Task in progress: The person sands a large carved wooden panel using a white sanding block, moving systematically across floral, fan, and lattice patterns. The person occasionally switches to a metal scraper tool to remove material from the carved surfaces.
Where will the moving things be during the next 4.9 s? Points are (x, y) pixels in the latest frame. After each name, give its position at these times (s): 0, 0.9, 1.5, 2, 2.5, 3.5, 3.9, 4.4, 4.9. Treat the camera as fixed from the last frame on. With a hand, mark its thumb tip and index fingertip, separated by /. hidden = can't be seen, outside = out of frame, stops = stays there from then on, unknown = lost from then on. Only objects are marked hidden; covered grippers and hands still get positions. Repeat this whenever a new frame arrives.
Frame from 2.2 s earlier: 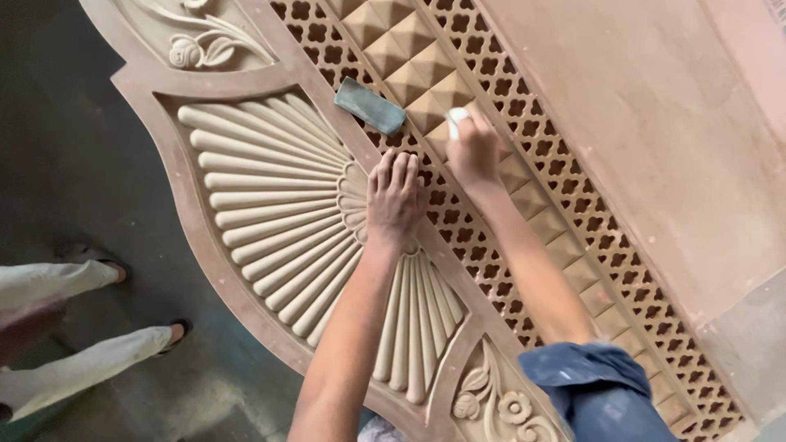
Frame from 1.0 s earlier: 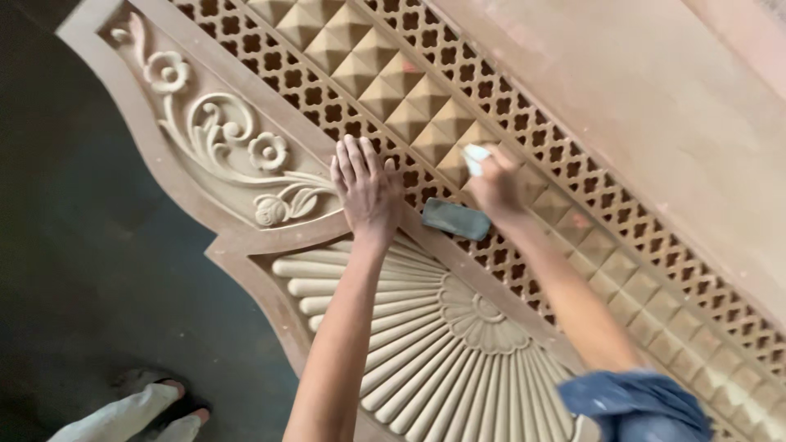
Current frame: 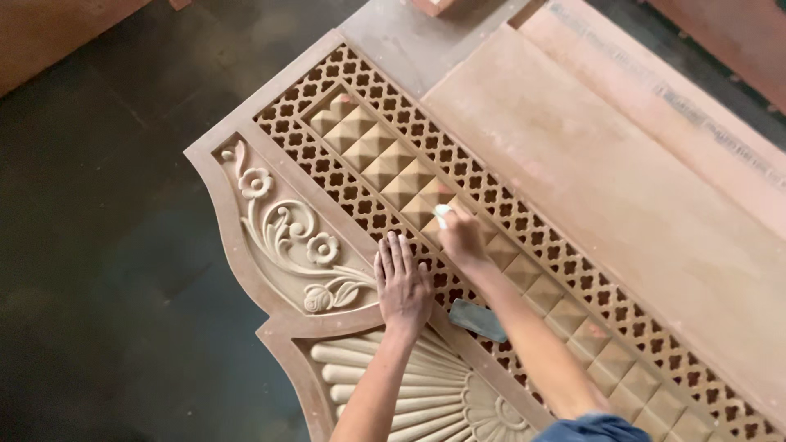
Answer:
small folded sandpaper piece: (442, 215) (464, 236) (418, 190) (399, 172) (379, 152) (393, 163) (517, 290) (477, 336) (434, 321)
left hand: (423, 265)/(399, 238) (374, 217)/(345, 197) (381, 221)/(356, 198) (389, 229)/(363, 204) (389, 228)/(363, 203) (389, 228)/(364, 203) (385, 222)/(359, 199) (382, 226)/(357, 203) (397, 230)/(367, 200)
right hand: (450, 216)/(440, 212) (465, 237)/(456, 226) (421, 192)/(415, 186) (400, 173)/(392, 161) (378, 149)/(373, 144) (397, 167)/(392, 162) (519, 294)/(519, 286) (472, 338)/(480, 331) (428, 313)/(440, 313)

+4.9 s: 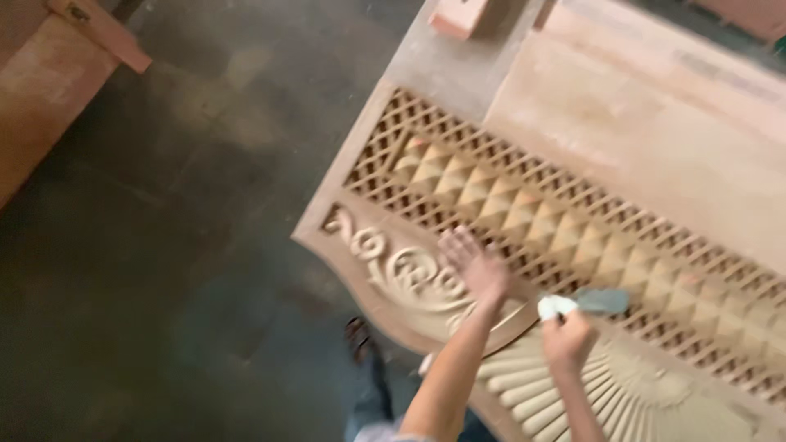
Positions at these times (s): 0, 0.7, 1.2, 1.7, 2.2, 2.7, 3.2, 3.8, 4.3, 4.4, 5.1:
small folded sandpaper piece: (554, 308) (435, 242) (417, 208) (423, 197) (428, 196) (416, 213) (424, 197) (438, 237) (438, 217) (440, 216) (446, 196)
left hand: (492, 240)/(456, 222) (421, 207)/(426, 223) (401, 154)/(389, 130) (402, 160)/(389, 133) (400, 169)/(387, 142) (400, 170)/(387, 142) (401, 167)/(388, 140) (399, 165)/(387, 137) (397, 163)/(385, 134) (393, 164)/(383, 135) (415, 201)/(418, 169)
right hand: (546, 303)/(554, 300) (433, 235)/(433, 242) (416, 201)/(420, 202) (420, 198)/(425, 196) (419, 203)/(426, 197) (418, 210)/(426, 199) (418, 209)/(426, 196) (441, 229)/(447, 228) (429, 226)/(440, 216) (426, 227)/(437, 216) (434, 209)/(444, 201)

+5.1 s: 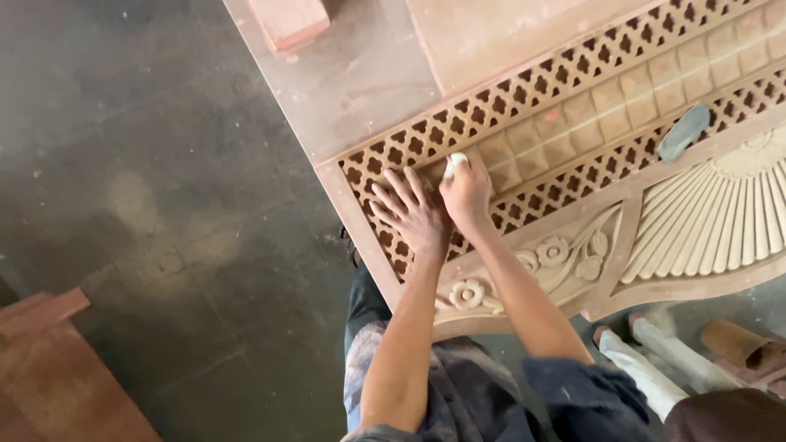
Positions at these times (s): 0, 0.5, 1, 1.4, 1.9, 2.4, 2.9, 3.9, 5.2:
small folded sandpaper piece: (453, 163) (460, 179) (471, 204) (503, 193) (489, 171) (484, 162) (487, 172) (531, 181) (507, 169)
left hand: (433, 194)/(405, 168) (431, 198)/(407, 169) (430, 190)/(406, 167) (429, 191)/(405, 171) (428, 194)/(403, 172) (428, 195)/(403, 172) (431, 194)/(402, 171) (426, 193)/(401, 171) (475, 183)/(467, 148)
right hand: (456, 185)/(457, 171) (458, 185)/(459, 174) (471, 202)/(469, 189) (498, 186)/(501, 179) (488, 186)/(490, 177) (485, 172)/(484, 159) (484, 172)/(483, 159) (522, 184)/(524, 178) (501, 178)/(504, 162)

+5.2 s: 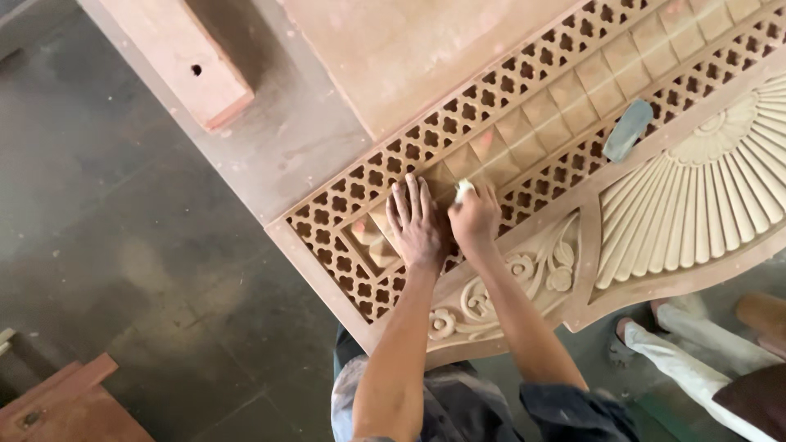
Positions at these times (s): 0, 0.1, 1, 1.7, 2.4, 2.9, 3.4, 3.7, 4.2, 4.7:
small folded sandpaper piece: (463, 190) (467, 195) (450, 165) (455, 170) (507, 247) (527, 264) (547, 187) (505, 170) (486, 149) (491, 155)
left hand: (432, 209)/(417, 177) (436, 206)/(418, 177) (438, 210)/(421, 179) (437, 218)/(423, 180) (444, 199)/(424, 170) (519, 266)/(519, 250) (531, 200)/(534, 197) (447, 176)/(421, 173) (456, 171)/(421, 176) (458, 171)/(424, 175)
right hand: (459, 200)/(459, 184) (463, 202)/(462, 187) (452, 173)/(452, 164) (455, 180)/(452, 165) (506, 259)/(512, 234) (519, 272)/(529, 245) (554, 193)/(557, 183) (501, 167)/(503, 158) (482, 154)/(482, 148) (488, 158)/(486, 149)

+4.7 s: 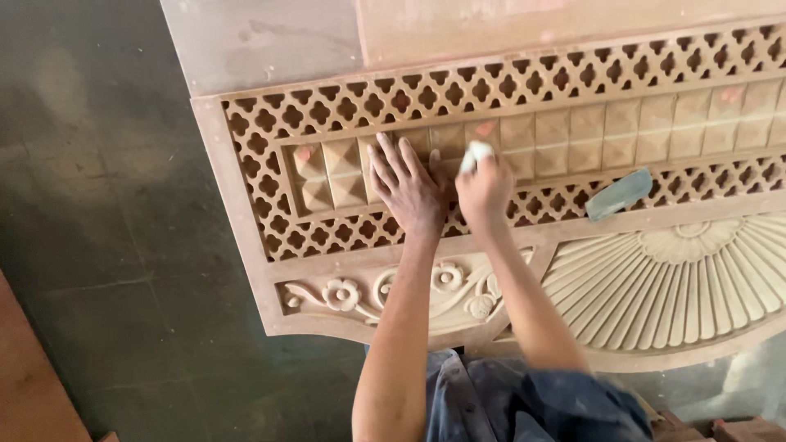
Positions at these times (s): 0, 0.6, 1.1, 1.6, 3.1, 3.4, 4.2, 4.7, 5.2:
small folded sandpaper piece: (474, 153) (470, 138) (518, 160) (508, 159) (507, 137) (552, 155) (541, 146) (538, 161) (538, 120)
left hand: (433, 152)/(398, 138) (432, 152)/(398, 139) (432, 152)/(397, 138) (434, 153)/(399, 140) (435, 154)/(399, 139) (440, 150)/(403, 132) (476, 151)/(449, 124) stops
right hand: (470, 154)/(473, 145) (468, 146)/(468, 139) (512, 165)/(516, 156) (507, 161)/(509, 153) (500, 142)/(504, 131) (544, 153)/(548, 147) (534, 162)/(548, 140) (535, 154)/(538, 138) (533, 142)/(536, 129)

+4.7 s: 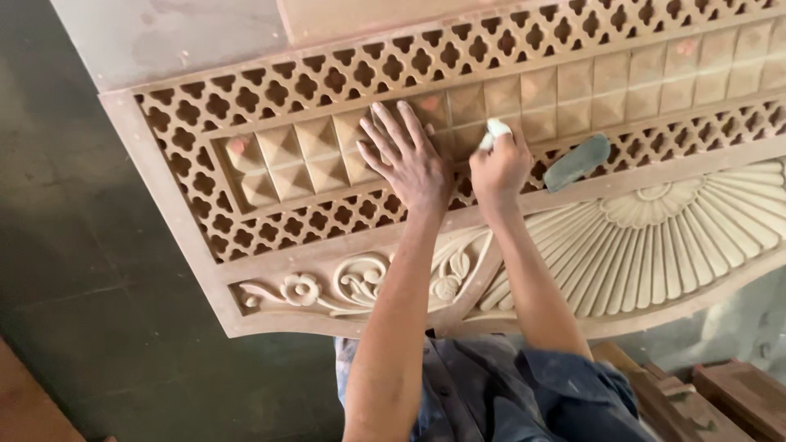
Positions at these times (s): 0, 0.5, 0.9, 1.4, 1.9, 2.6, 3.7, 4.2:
small folded sandpaper piece: (493, 131) (489, 87) (489, 92) (495, 142) (518, 118) (509, 103) (511, 79) (515, 97)
left hand: (427, 128)/(397, 101) (431, 128)/(400, 100) (431, 127)/(399, 100) (430, 125)/(397, 97) (462, 117)/(434, 82) (477, 117)/(431, 89) (481, 125)/(438, 95) (484, 121)/(439, 94)
right hand: (489, 125)/(491, 106) (486, 112)/(488, 97) (486, 114)/(488, 98) (497, 136)/(498, 125) (515, 131)/(516, 115) (508, 123)/(511, 104) (508, 100)/(512, 84) (510, 107)/(513, 88)

